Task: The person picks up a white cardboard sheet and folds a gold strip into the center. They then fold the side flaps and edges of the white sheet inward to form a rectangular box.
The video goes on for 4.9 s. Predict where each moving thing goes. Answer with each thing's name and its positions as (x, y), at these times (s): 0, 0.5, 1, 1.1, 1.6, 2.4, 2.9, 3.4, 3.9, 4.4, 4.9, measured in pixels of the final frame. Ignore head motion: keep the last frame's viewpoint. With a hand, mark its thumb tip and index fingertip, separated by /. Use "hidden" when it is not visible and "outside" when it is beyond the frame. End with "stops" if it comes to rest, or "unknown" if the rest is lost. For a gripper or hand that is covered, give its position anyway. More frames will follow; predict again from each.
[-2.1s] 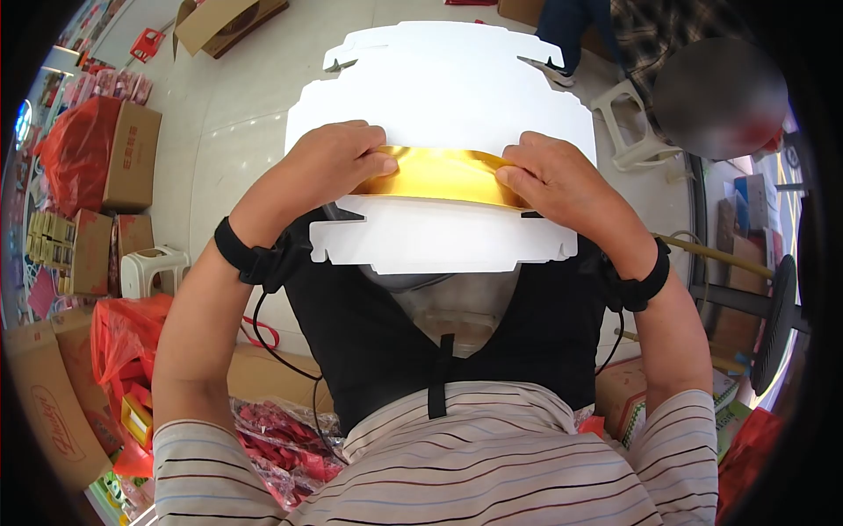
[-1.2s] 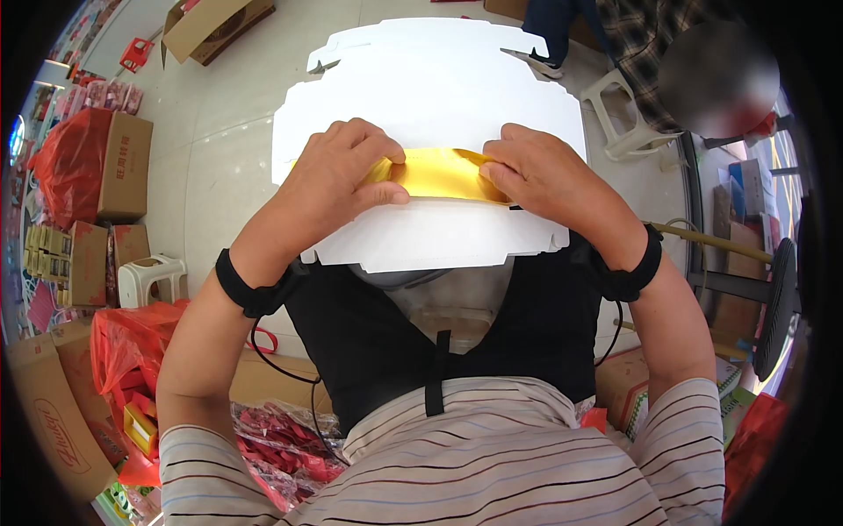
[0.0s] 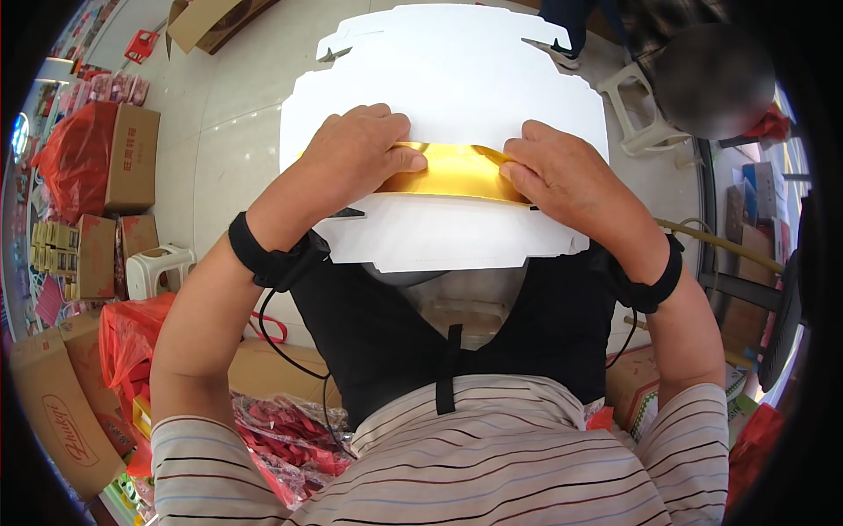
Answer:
left hand: (422, 161)/(386, 152) (422, 162)/(390, 151) (422, 161)/(393, 151) (419, 163)/(392, 152) (418, 153)/(390, 145) (421, 149)/(386, 145) (426, 160)/(385, 147) (430, 158)/(389, 149) (440, 210)/(432, 184) (424, 202)/(431, 182) (416, 197)/(425, 177)
right hand: (511, 168)/(525, 174) (512, 170)/(519, 158) (494, 218)/(468, 196) (495, 220)/(469, 197) (478, 205)/(480, 188) (471, 197)/(502, 150) (472, 152)/(495, 148) (470, 148)/(492, 139) (471, 151)/(488, 141) (474, 151)/(488, 143) (484, 197)/(492, 175)

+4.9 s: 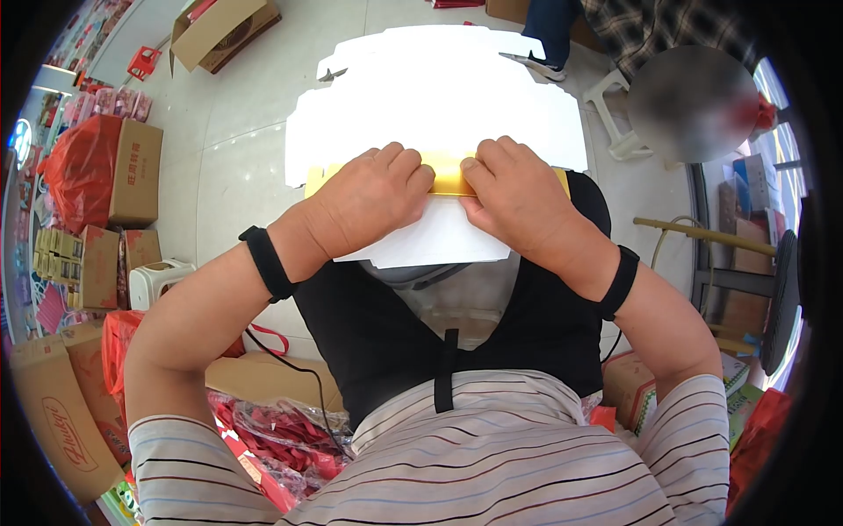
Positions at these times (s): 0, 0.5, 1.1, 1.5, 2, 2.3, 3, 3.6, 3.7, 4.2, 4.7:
white and gold cardboard box blank: (435, 110) (434, 112) (435, 114) (438, 138) (438, 122) (437, 119) (450, 123) (458, 120) (456, 111) (490, 162) (451, 158)
left hand: (407, 199)/(415, 181) (400, 198)/(417, 164) (394, 199)/(412, 167) (386, 247)/(406, 216) (388, 194)/(387, 184) (378, 169)/(377, 152) (395, 251)/(397, 202) (451, 188)/(460, 157) (436, 183)/(451, 165) (350, 145)/(380, 136) (396, 281)/(392, 256)
right hand: (468, 196)/(474, 176) (481, 187)/(475, 174) (479, 190)/(477, 185) (504, 237)/(497, 222) (503, 195)/(504, 183) (505, 173)/(509, 150) (521, 241)/(511, 200) (572, 209)/(553, 178) (607, 193)/(590, 143) (537, 276)/(530, 265) (506, 274)/(492, 262)

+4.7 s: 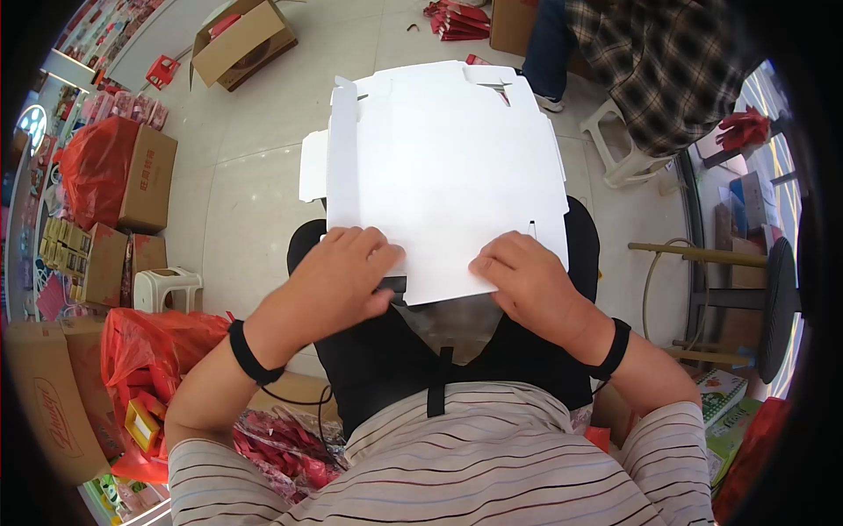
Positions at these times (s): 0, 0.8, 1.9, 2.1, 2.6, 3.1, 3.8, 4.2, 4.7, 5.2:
white and gold cardboard box blank: (445, 178) (438, 141) (433, 142) (435, 140) (430, 142) (440, 146) (440, 144) (436, 140) (438, 141) (443, 135)
left hand: (393, 285)/(391, 262) (415, 204)/(380, 213) (416, 212)/(385, 215) (413, 211)/(390, 208) (415, 234)/(414, 205) (409, 234)/(414, 220) (414, 247)/(435, 212) (412, 264)/(407, 219) (447, 273)/(440, 218) (411, 251)/(400, 204)
right hand: (494, 283)/(480, 270) (472, 198)/(492, 201) (466, 201)/(489, 195) (467, 202)/(486, 191) (475, 226)/(473, 196) (488, 226)/(483, 219) (469, 257)/(454, 219) (484, 263)/(472, 220) (472, 265)/(460, 221) (532, 241)/(515, 208)

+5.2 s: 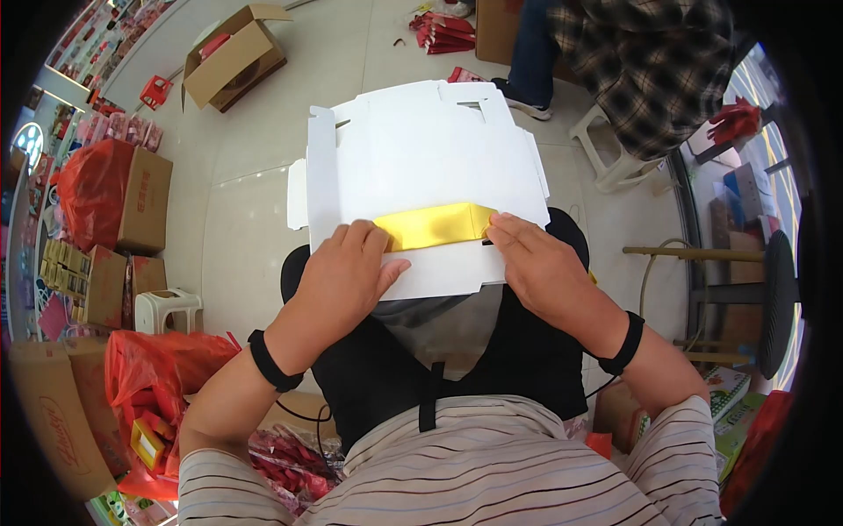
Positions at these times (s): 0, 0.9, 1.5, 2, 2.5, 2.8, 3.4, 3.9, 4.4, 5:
white and gold cardboard box blank: (421, 160) (419, 210) (403, 203) (405, 177) (406, 172) (404, 173) (404, 174) stops
left hand: (395, 276)/(383, 231) (335, 199)/(360, 179) (388, 310)/(386, 280) (384, 237)/(358, 241) (387, 236)/(359, 244) (390, 238)/(361, 245) (388, 242)/(361, 249) (402, 257)/(388, 251) (402, 253)/(385, 250) (405, 251)/(372, 238)
right hand: (514, 261)/(496, 230) (482, 276)/(464, 255) (464, 289)/(453, 271) (450, 223)/(463, 219) (450, 220)/(464, 218) (447, 220)/(465, 217) (450, 223)/(470, 221) (457, 241)/(472, 239) (457, 241)/(462, 233) (456, 235)/(467, 225)

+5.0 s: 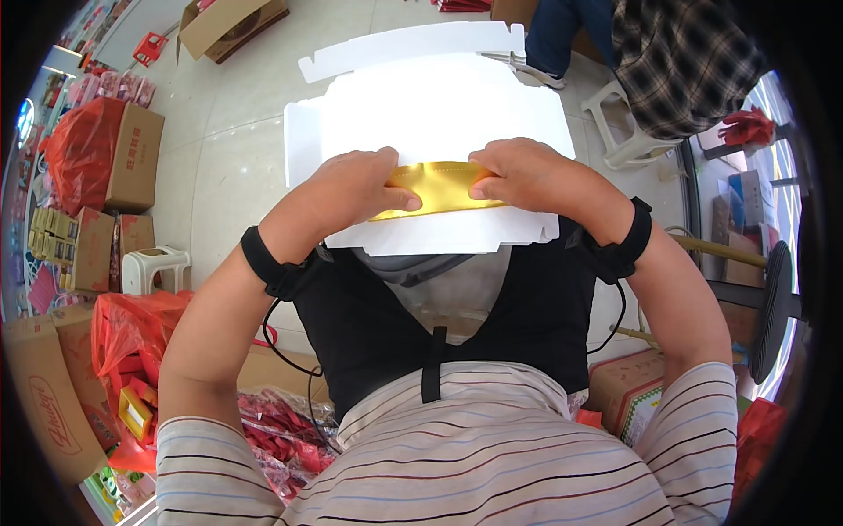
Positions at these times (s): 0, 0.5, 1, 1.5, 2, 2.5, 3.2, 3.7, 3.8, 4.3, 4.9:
white and gold cardboard box blank: (428, 122) (425, 123) (425, 118) (427, 119) (429, 118) (427, 113) (437, 111) (437, 112) (438, 109) (436, 104) (456, 157)
left hand: (418, 202)/(381, 186) (389, 198)/(363, 186) (392, 220)/(393, 192) (380, 216)/(386, 195) (384, 206)/(395, 190) (387, 170)/(379, 146) (396, 236)/(394, 186) (416, 234)/(418, 188) (400, 225)/(405, 182) (377, 176)/(378, 167) (346, 114)/(384, 80)
right hand: (475, 189)/(486, 180) (475, 192)/(485, 173) (479, 212)/(476, 180) (485, 202)/(476, 182) (493, 202)/(483, 186) (486, 160)/(473, 139) (498, 223)/(489, 180) (517, 216)/(501, 176) (536, 206)/(520, 168) (583, 164)/(560, 113) (503, 273)/(491, 251)

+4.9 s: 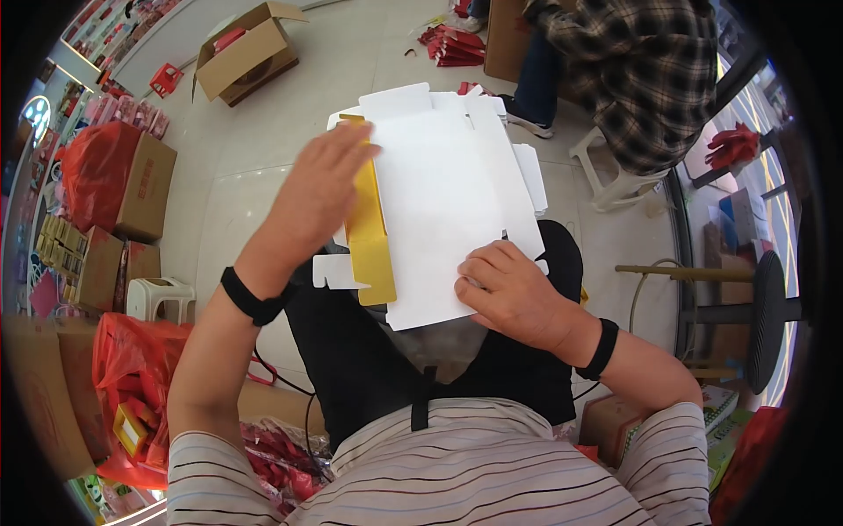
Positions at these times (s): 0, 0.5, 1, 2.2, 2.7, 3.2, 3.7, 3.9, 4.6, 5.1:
white and gold cardboard box blank: (435, 210) (413, 201) (424, 163) (425, 160) (427, 160) (429, 161) (434, 172) (435, 170) stops
left hand: (345, 174)/(376, 146) (370, 308)/(380, 285) (399, 223)/(371, 238) (405, 218)/(380, 225) (410, 246)/(402, 215) (397, 243)/(402, 226) (402, 246)/(407, 238) (400, 237)/(397, 225) (411, 270)/(421, 232) (431, 281)/(427, 234)
right hand: (480, 310)/(466, 290) (470, 294)/(456, 277) (457, 216)/(473, 222) (457, 215)/(469, 210) (457, 216)/(468, 211) (457, 241)/(466, 219) (475, 244)/(472, 237) (473, 231)/(476, 221) (456, 280)/(451, 238) (457, 278)/(454, 237)

